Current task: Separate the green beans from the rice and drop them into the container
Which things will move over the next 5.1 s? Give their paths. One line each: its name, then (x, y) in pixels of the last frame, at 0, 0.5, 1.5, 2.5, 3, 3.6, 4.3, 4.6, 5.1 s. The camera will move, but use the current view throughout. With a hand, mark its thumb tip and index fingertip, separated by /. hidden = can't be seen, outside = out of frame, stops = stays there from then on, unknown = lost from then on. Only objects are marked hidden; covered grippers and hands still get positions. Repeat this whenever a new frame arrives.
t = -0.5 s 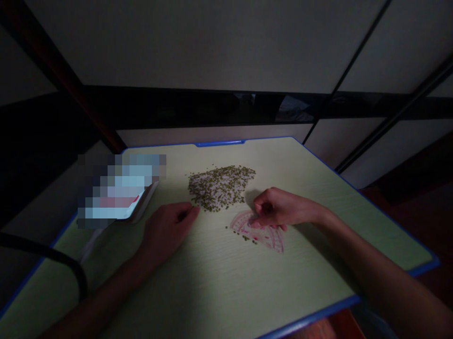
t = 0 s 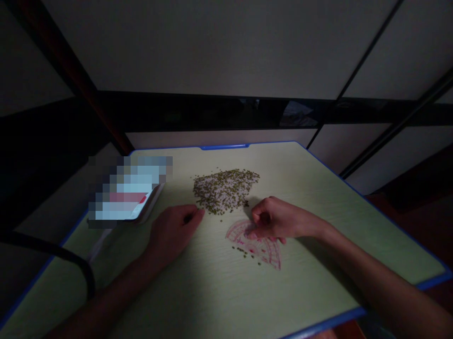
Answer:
clear pink plastic protractor: (255, 242) (271, 219) (254, 206) (241, 203) (239, 204) (238, 208) stops
right hand: (249, 238)/(266, 234) (265, 214)/(278, 216) (255, 207)/(244, 204) (246, 203)/(236, 202) (246, 207)/(233, 205) (247, 209)/(232, 206) (244, 211)/(231, 207) (243, 213)/(227, 210) (245, 209)/(229, 207)

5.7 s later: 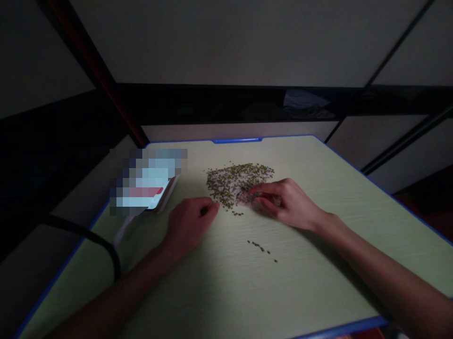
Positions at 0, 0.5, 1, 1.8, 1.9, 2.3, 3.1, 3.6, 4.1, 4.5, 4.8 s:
clear pink plastic protractor: (251, 199) (249, 199) (248, 202) (243, 205) (243, 207) (240, 214) (246, 247) (259, 223) (283, 228) (283, 227) (268, 235)
small bunch of green beans: (261, 248) (261, 248) (261, 248) (261, 248) (261, 248) (261, 248) (254, 252) stops
right hand: (261, 201)/(246, 197) (260, 202)/(242, 199) (255, 203)/(238, 200) (247, 208)/(232, 203) (248, 208)/(231, 205) (248, 217)/(227, 219) (252, 245)/(233, 250) (258, 220)/(245, 216) (284, 222)/(282, 216) (293, 229)/(291, 226) (278, 235)/(281, 235)

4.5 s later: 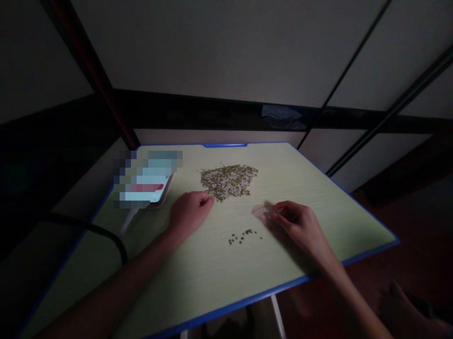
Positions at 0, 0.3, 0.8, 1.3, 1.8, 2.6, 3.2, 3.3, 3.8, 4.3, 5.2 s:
clear pink plastic protractor: (266, 214) (255, 221) (236, 227) (232, 244) (235, 261) (236, 275) (235, 284) (234, 285) (255, 267) (264, 165) (271, 164)
small bunch of green beans: (243, 235) (243, 235) (238, 241) (237, 261) (238, 280) (239, 298) (238, 306) (238, 307) hidden hidden hidden
right hand: (273, 213)/(272, 213) (262, 219)/(265, 220) (240, 223)/(237, 219) (229, 241)/(222, 235) (232, 257)/(226, 252) (230, 274)/(225, 262) (230, 280)/(222, 275) (230, 279)/(222, 276) (250, 254)/(240, 251) (266, 161)/(265, 161) (273, 163)/(273, 160)

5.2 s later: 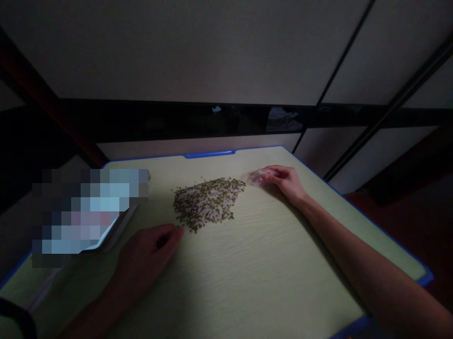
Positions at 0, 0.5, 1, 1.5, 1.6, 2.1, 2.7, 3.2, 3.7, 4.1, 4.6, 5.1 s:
clear pink plastic protractor: (260, 178) (258, 180) (252, 183) (253, 182) (251, 183) (249, 188) (262, 191) (263, 189) (266, 203) (258, 231) (256, 222) (249, 215)
single green bean: hidden hidden hidden hidden hidden hidden hidden hidden (250, 211) (248, 239) (223, 267) (223, 267)
right hand: (262, 176)/(262, 173) (257, 180)/(257, 177) (256, 182)/(253, 176) (256, 181)/(254, 176) (255, 183)/(252, 177) (252, 188)/(248, 182) (262, 189)/(260, 185) (264, 188)/(266, 189) (260, 201)/(266, 201) (252, 231)/(262, 224) (246, 217)/(252, 216) (241, 212)/(249, 211)

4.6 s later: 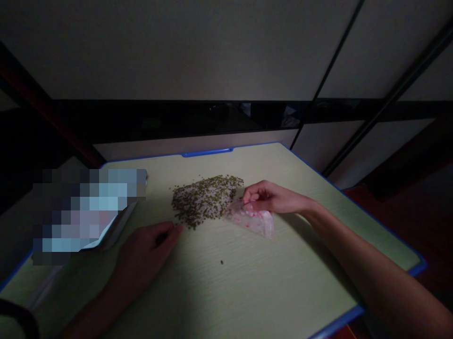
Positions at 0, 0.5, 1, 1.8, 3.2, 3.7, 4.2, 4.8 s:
clear pink plastic protractor: (253, 218) (246, 210) (235, 232) (238, 265) (258, 178) (257, 184) (248, 193) (248, 196)
right hand: (244, 212)/(250, 212) (238, 208)/(246, 207) (223, 231)/(236, 225) (232, 266)/(239, 253) (261, 173)/(263, 176) (253, 180)/(260, 181) (246, 191)/(254, 189) (247, 195)/(253, 192)

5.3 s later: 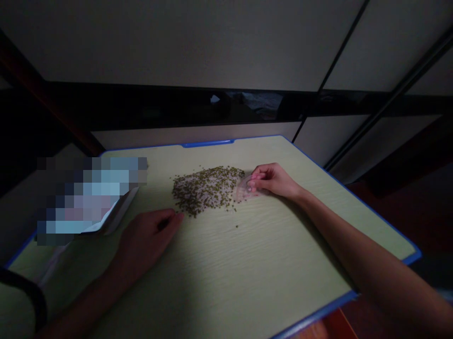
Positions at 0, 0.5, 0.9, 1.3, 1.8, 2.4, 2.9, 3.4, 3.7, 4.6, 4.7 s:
clear pink plastic protractor: (246, 188) (259, 181) (264, 187) (257, 187) (252, 188) (249, 190) (253, 203) (268, 225) (274, 237) (258, 188) (259, 186)
right hand: (246, 187)/(252, 184) (258, 177)/(263, 179) (261, 183)/(266, 184) (257, 182)/(263, 184) (251, 185)/(254, 186) (248, 188)/(249, 187) (249, 200)/(248, 199) (264, 224)/(260, 221) (271, 236)/(264, 233) (251, 186)/(257, 188) (253, 183)/(258, 186)

